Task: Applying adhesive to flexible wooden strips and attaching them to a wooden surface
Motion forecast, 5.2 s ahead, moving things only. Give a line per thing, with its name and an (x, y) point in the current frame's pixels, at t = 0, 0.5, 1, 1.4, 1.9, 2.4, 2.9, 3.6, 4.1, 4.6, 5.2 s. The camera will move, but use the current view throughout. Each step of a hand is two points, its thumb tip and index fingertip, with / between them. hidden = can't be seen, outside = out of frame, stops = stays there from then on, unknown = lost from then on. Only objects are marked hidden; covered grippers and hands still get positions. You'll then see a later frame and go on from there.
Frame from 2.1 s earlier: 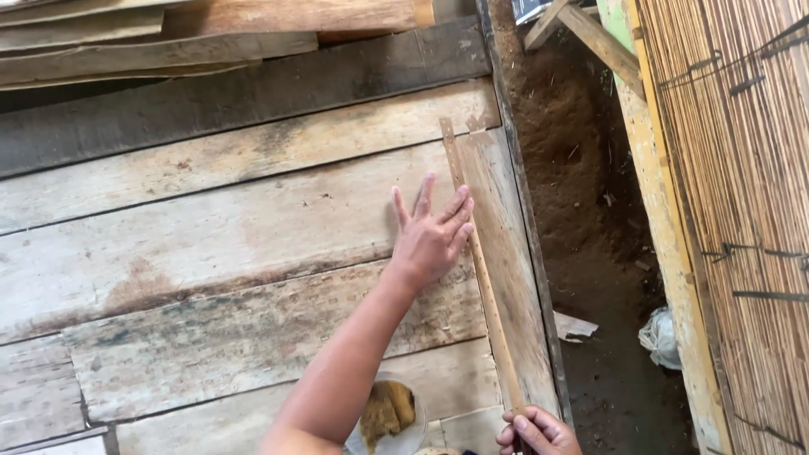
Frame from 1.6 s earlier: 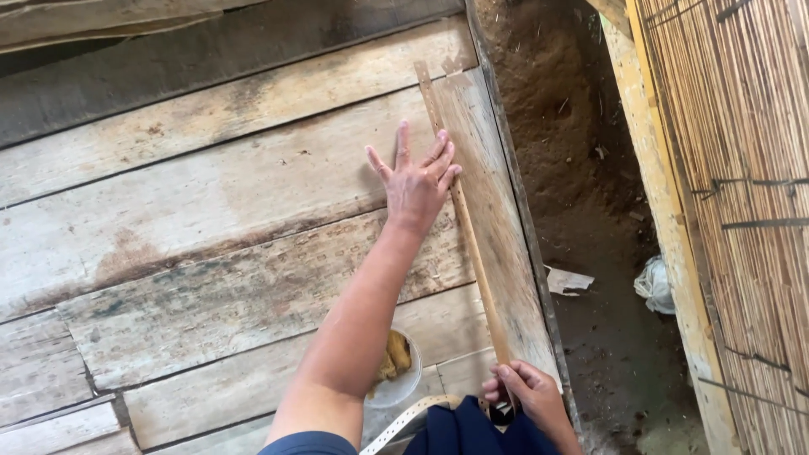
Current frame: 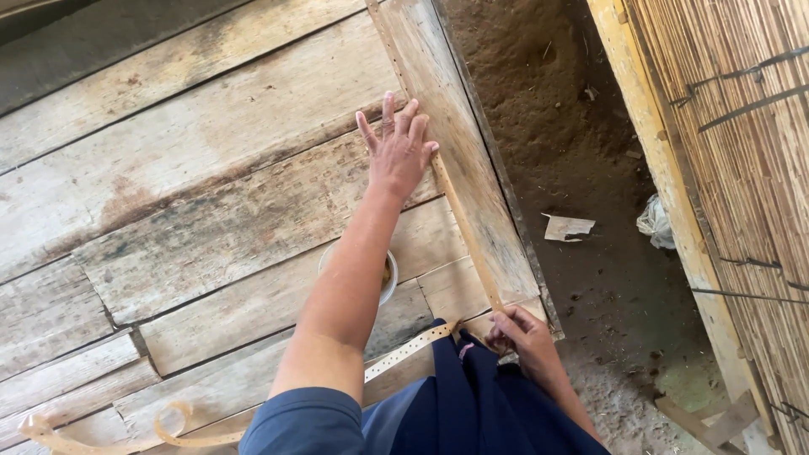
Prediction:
long perforated tan tape strip: (474, 249) (477, 268) (481, 275) (480, 276) (486, 286) (487, 292) (495, 299) (497, 306) (494, 312) (499, 317) (499, 321)
left hand: (436, 146)/(427, 125) (445, 174)/(426, 126) (450, 183)/(439, 142) (462, 208)/(447, 167) (472, 251)/(469, 221) (481, 280)/(483, 249) (486, 290)/(489, 260) (484, 288)/(487, 259) (492, 277)/(485, 254) (499, 291)/(489, 257) (507, 315)/(491, 261)
right hand: (494, 319)/(490, 326) (488, 309)/(485, 312) (490, 306)/(484, 310) (490, 304)/(485, 308) (490, 302)/(485, 308) (491, 301)/(486, 310) (494, 306)/(491, 314) (505, 323)/(504, 326) (500, 330)/(500, 332) stops

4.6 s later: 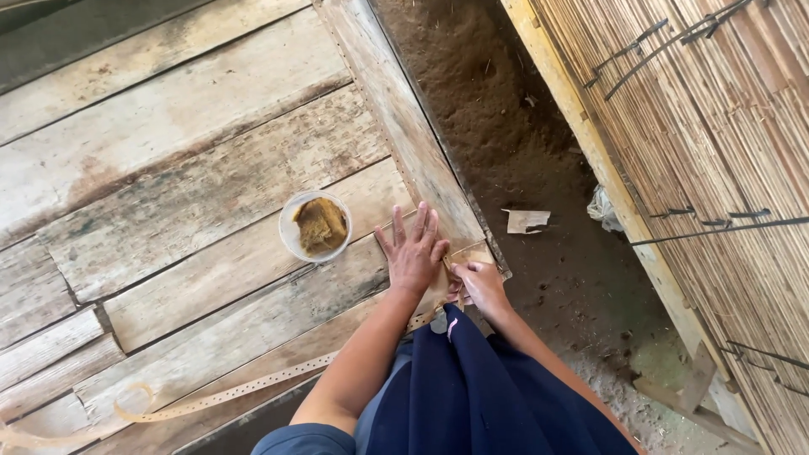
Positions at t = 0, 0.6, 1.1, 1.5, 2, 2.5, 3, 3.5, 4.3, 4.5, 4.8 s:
long perforated tan tape strip: (449, 265) (449, 269) (453, 267) (459, 281) (463, 285) (463, 292) (459, 286) (465, 279) (441, 279) (470, 253) (476, 230)
left hand: (447, 243)/(435, 213) (456, 263)/(436, 216) (456, 274)/(436, 215) (459, 275)/(434, 216) unknown
right hand: (452, 270)/(452, 278) (453, 272)/(454, 283) (457, 272)/(457, 280) (457, 296)/(460, 288) (468, 289)/(466, 294) (477, 303)/(472, 315) (468, 288)/(477, 289) (458, 283)/(467, 291) (474, 264)/(471, 263) (479, 248)/(477, 246) (516, 195)/(514, 196)

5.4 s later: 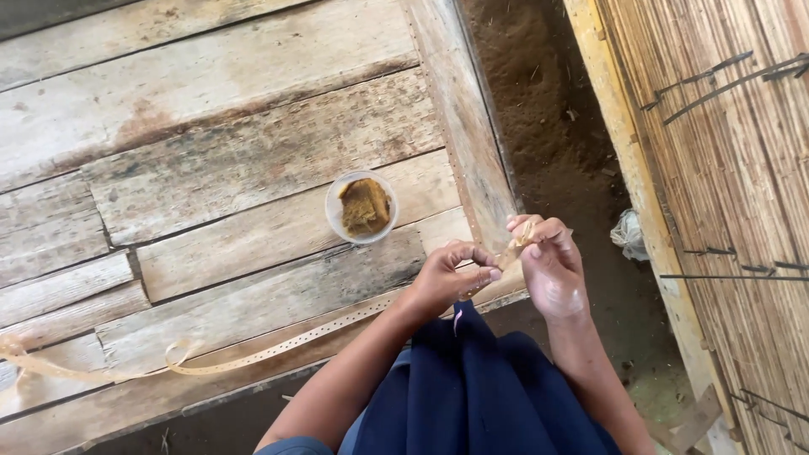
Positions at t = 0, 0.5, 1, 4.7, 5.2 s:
long perforated tan tape strip: (506, 255) (414, 279) (393, 251) hidden hidden
left hand: (500, 275)/(496, 257) (414, 279)/(412, 271) (375, 271)/(378, 273) unknown
right hand: (530, 248)/(530, 248) (460, 205)/(473, 171) (452, 171)/(461, 138) outside outside

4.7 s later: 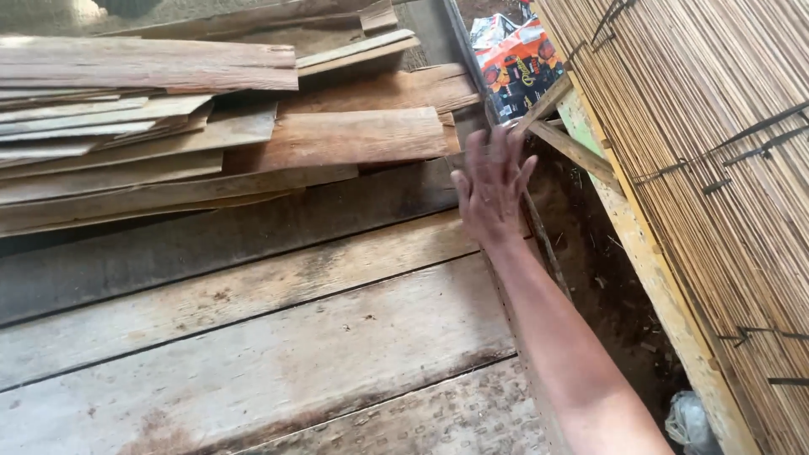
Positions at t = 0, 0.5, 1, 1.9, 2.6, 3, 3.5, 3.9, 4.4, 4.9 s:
right hand: (455, 167)/(471, 128) (477, 238)/(493, 201) (522, 331)/(553, 291) outside outside outside outside outside outside outside

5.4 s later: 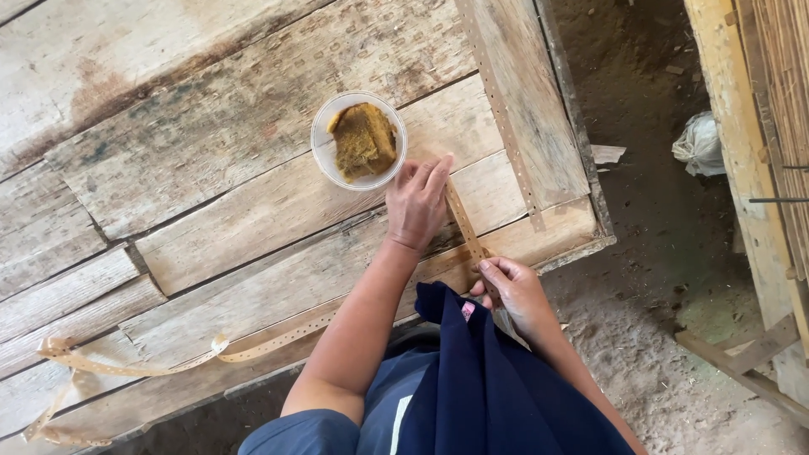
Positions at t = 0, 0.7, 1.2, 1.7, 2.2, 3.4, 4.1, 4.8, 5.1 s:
long perforated tan tape strip: (471, 243) (471, 245) (474, 248) (485, 254) (476, 253) (473, 243) (480, 258) (486, 274) (486, 285)
left hand: (440, 174)/(452, 158) (461, 270)/(458, 254) (451, 262)/(458, 247) (457, 331)/(472, 304) (369, 305)/(379, 289) (459, 195)/(455, 165) (476, 221)/(468, 185) (488, 248)/(475, 193) (490, 253)/(474, 193)

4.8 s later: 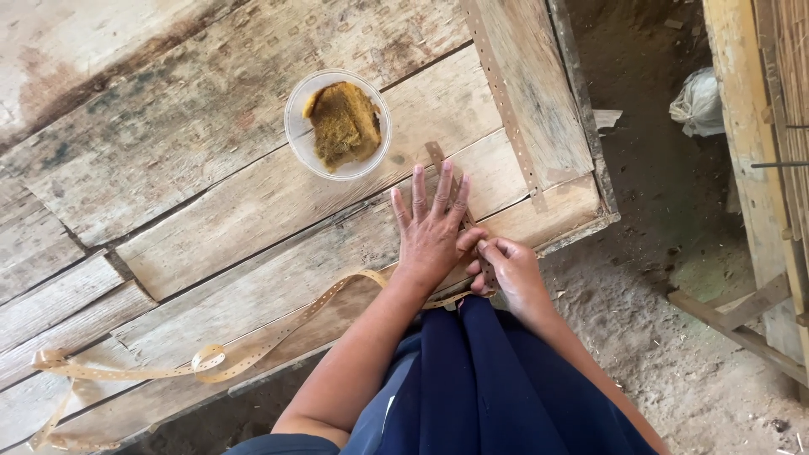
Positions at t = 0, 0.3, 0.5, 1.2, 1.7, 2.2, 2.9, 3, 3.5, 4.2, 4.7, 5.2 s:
long perforated tan tape strip: (484, 263) (485, 274) (479, 280) (451, 314) (477, 300) (442, 268) (326, 240) (333, 222) (348, 180) (342, 167) (317, 197) (282, 227)
left hand: (485, 236)/(469, 180) (487, 241)/(469, 179) (483, 239)/(467, 180) (528, 193)/(531, 146) (517, 160)/(514, 105) (425, 289)/(442, 290) (326, 260)/(360, 276) (323, 246)/(361, 263) (334, 210)/(357, 233) (343, 171)/(366, 190) (321, 212)/(337, 225) (285, 261)/(299, 283)
right hand: (480, 242)/(473, 255) (483, 245)/(474, 252) (478, 255)/(470, 258) (501, 301)/(487, 295) (537, 300)/(527, 287) (569, 227)/(574, 184) (429, 9)/outside outside outside (369, 138)/(333, 139) (352, 181)/(350, 126) (342, 263)/(277, 242)

